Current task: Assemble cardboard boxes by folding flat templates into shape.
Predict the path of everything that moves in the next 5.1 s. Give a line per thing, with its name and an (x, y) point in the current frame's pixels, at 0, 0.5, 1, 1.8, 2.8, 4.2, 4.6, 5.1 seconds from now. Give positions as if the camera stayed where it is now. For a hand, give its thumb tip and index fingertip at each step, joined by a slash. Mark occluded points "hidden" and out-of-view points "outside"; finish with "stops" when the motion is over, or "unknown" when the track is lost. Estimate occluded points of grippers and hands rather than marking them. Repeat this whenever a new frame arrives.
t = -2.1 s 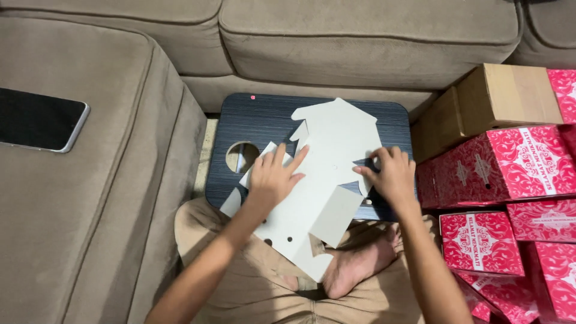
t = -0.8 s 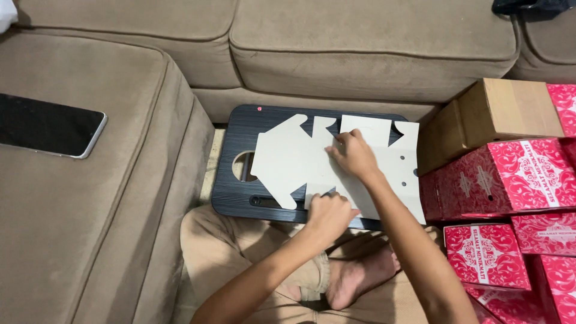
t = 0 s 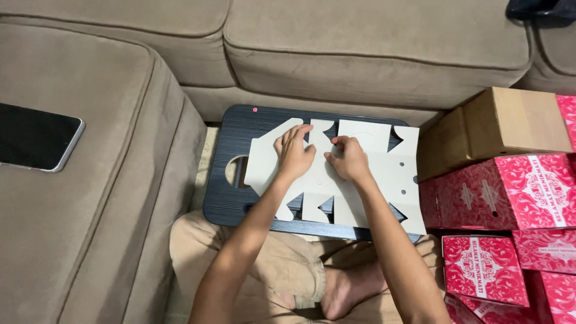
pink and white cardboard box template: (335, 174) (334, 177) (333, 177) (341, 173) (344, 165) (286, 182) (280, 167) (279, 165)
left hand: (311, 148)/(310, 128) (317, 152)/(320, 148) (316, 158)/(322, 143) (289, 151)/(278, 131) (283, 148)/(284, 138) unknown
right hand: (326, 156)/(333, 143) (333, 161)/(330, 152) (335, 165)/(329, 158) (301, 149)/(307, 136) (288, 152)/(288, 134) (347, 199)/(351, 183) (340, 153)/(340, 138) (331, 174)/(333, 151)

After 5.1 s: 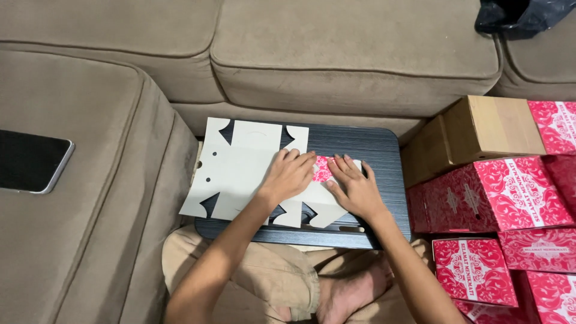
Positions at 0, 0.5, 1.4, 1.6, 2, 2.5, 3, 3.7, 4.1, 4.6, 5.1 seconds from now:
pink and white cardboard box template: (275, 176) (273, 172) (323, 235) (327, 239) (327, 239) (317, 235) (325, 236) (295, 192) (288, 171) (292, 167) (288, 170)
left hand: (311, 168)/(317, 158) (327, 182)/(319, 150) (311, 156)/(318, 143) (314, 158)/(317, 153) (311, 158)/(315, 156) (307, 169)/(317, 158) (314, 167)/(316, 157) (235, 185)/(247, 168) (285, 215)/(289, 205) (300, 207)/(306, 205) (313, 197)/(315, 195)
right hand: (327, 183)/(328, 160) (329, 179)/(335, 155) (334, 166)/(339, 152) (332, 162)/(334, 155) (333, 158)/(335, 157) (318, 178)/(322, 159) (325, 177)/(323, 150) (365, 242)/(355, 223) (347, 240)/(344, 231) (361, 212)/(359, 211) (339, 199)/(341, 196)

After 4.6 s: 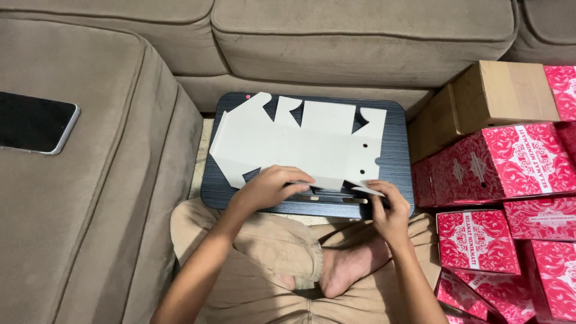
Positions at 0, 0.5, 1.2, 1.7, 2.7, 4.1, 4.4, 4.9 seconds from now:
pink and white cardboard box template: (299, 146) (294, 148) (292, 151) (293, 150) (299, 151) (311, 180) (316, 190) (314, 187)
left hand: (307, 186)/(312, 184) (319, 176)/(322, 174) (322, 176)/(326, 172) (323, 177)/(328, 172) (339, 126)/(348, 152) (339, 202)/(333, 173) (347, 207)/(346, 188) (354, 205)/(342, 175)
right hand: (369, 191)/(367, 190) (346, 178)/(349, 175) (346, 178)/(348, 174) (343, 179)/(342, 177) (326, 216)/(328, 207) (391, 205)/(419, 199) (393, 204)/(425, 201) (384, 209)/(411, 193)

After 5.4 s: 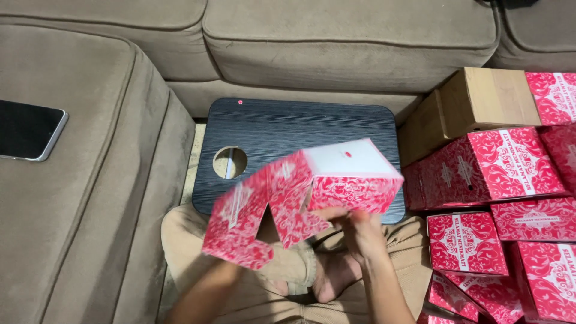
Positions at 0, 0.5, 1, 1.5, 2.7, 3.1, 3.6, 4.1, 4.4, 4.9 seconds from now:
pink and white cardboard box template: (308, 191) (367, 138) (349, 147) (349, 138) (338, 137) (350, 134) (347, 130) (330, 160) (331, 166) (332, 135)
left hand: (337, 230)/(331, 199) (320, 173)/(328, 166) (307, 173)/(311, 167) (301, 174)/(312, 167) (308, 174)/(316, 170) (312, 95)/(333, 122) (336, 146)/(345, 149) (326, 184)/(331, 163) (335, 194)/(338, 172) (331, 160)/(332, 156)
right hand: (350, 213)/(356, 203) (350, 196)/(362, 186) (367, 174)/(375, 164) (341, 167)/(342, 156) (334, 184)/(323, 165) (334, 193)/(330, 176) (382, 199)/(366, 176) (355, 178)/(369, 174) (343, 187)/(359, 168) (279, 232)/(294, 199)

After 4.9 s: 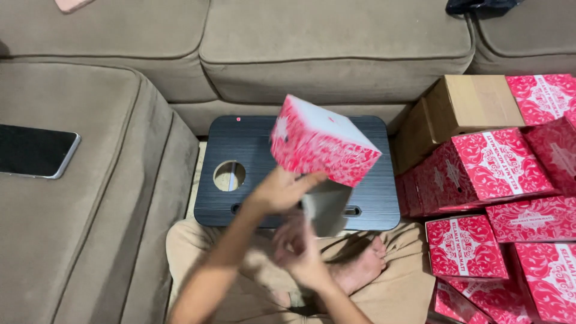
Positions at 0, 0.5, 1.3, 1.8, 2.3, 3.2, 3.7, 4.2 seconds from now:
pink and white cardboard box template: (324, 153) (320, 146) (314, 145) (320, 153) (320, 152) (317, 148) (322, 153) (323, 166)
left hand: (325, 177)/(326, 173) (297, 168)/(299, 174) (348, 162)/(332, 167) (351, 162)/(336, 165) (348, 163)/(340, 158) (309, 163)/(305, 158) (302, 105)/(305, 103) (304, 118)/(315, 106)
right hand: (278, 250)/(293, 216) (302, 248)/(298, 240) (351, 124)/(352, 121) (353, 146)/(353, 138) (352, 151)/(356, 145) (365, 140)/(364, 132) (357, 106)/(358, 103) (362, 119)/(358, 111)

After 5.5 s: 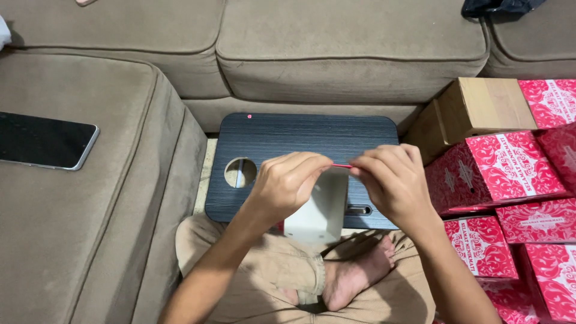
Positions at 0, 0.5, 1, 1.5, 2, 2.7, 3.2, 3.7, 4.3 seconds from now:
pink and white cardboard box template: (321, 198) (323, 197) (321, 202) (319, 206) (323, 216) (323, 214) (320, 215) (342, 194) (330, 193)
left hand: (327, 166)/(336, 164) (321, 166)/(329, 165) (322, 167)/(329, 169) (323, 159)/(325, 158) (343, 189)/(343, 157) (340, 168)/(335, 165) (342, 178)/(338, 159) (300, 174)/(308, 157) (315, 172)/(311, 166)
right hand: (351, 166)/(350, 164) (363, 169)/(361, 169) (363, 171)/(359, 172) (367, 178)/(357, 160) (346, 187)/(340, 169) (347, 184)/(342, 180) (352, 182)/(347, 180) (367, 170)/(365, 163) (375, 178)/(363, 157)

